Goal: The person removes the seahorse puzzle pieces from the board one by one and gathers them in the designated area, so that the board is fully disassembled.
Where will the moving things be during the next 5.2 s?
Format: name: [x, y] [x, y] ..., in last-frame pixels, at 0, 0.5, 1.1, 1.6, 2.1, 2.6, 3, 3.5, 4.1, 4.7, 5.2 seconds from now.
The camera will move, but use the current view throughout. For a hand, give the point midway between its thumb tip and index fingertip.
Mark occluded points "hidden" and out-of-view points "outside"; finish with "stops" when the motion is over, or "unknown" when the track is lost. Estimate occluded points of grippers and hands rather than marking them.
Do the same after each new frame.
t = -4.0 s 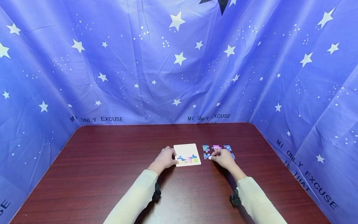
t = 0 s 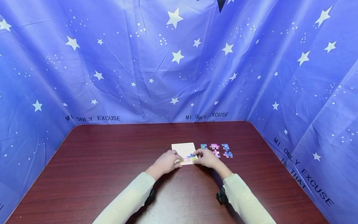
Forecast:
blue and yellow puzzle piece: [192, 158] [192, 158] [192, 157] [192, 156] [192, 156] [191, 156] [191, 156] [194, 156] [202, 156] [210, 157] [215, 159]
right hand: [195, 160] [196, 160] [196, 160] [196, 159] [195, 159] [195, 158] [195, 159] [198, 158] [206, 157] [214, 159] [218, 161]

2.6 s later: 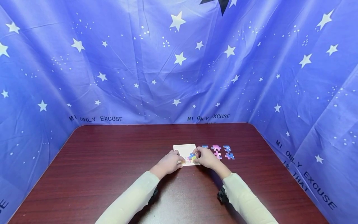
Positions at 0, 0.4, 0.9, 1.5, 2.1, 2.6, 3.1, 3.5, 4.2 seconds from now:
blue and yellow puzzle piece: [192, 157] [192, 157] [196, 157] [204, 157] [212, 158] [216, 160] [220, 162] [223, 163] [228, 164]
right hand: [196, 159] [196, 160] [199, 159] [207, 158] [216, 160] [220, 162] [224, 164] [226, 164] [232, 166]

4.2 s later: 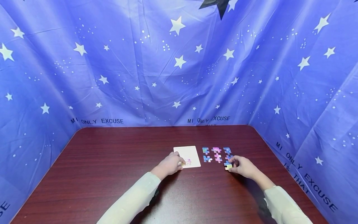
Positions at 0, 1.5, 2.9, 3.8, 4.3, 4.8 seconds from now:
right hand: [232, 168] [239, 172] [238, 170] [230, 163] [219, 162] [206, 162]

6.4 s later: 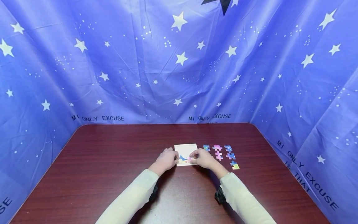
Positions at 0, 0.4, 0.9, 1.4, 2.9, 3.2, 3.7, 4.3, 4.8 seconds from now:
pink and white puzzle piece: [189, 160] [189, 159] [189, 159] [189, 158] [194, 159] [198, 159] [205, 160] [212, 161] [217, 162]
right hand: [192, 161] [192, 161] [193, 160] [193, 160] [199, 159] [203, 160] [210, 161] [217, 162] [222, 163]

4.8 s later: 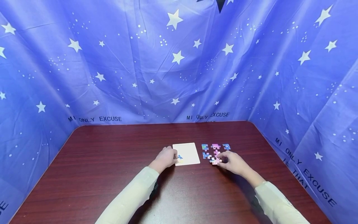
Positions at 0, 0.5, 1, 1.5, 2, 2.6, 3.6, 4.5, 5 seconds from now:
pink and white puzzle piece: [215, 161] [219, 163] stops
right hand: [221, 161] [224, 164] [226, 165] [226, 165] [225, 165] [226, 165] [227, 164] [221, 162] [210, 160]

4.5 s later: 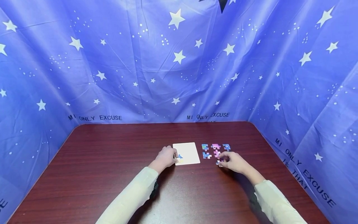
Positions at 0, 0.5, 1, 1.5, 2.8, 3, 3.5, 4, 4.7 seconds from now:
right hand: [221, 162] [210, 160] [198, 159] [189, 159] [184, 161] [184, 160] [184, 160] [185, 159] [190, 158]

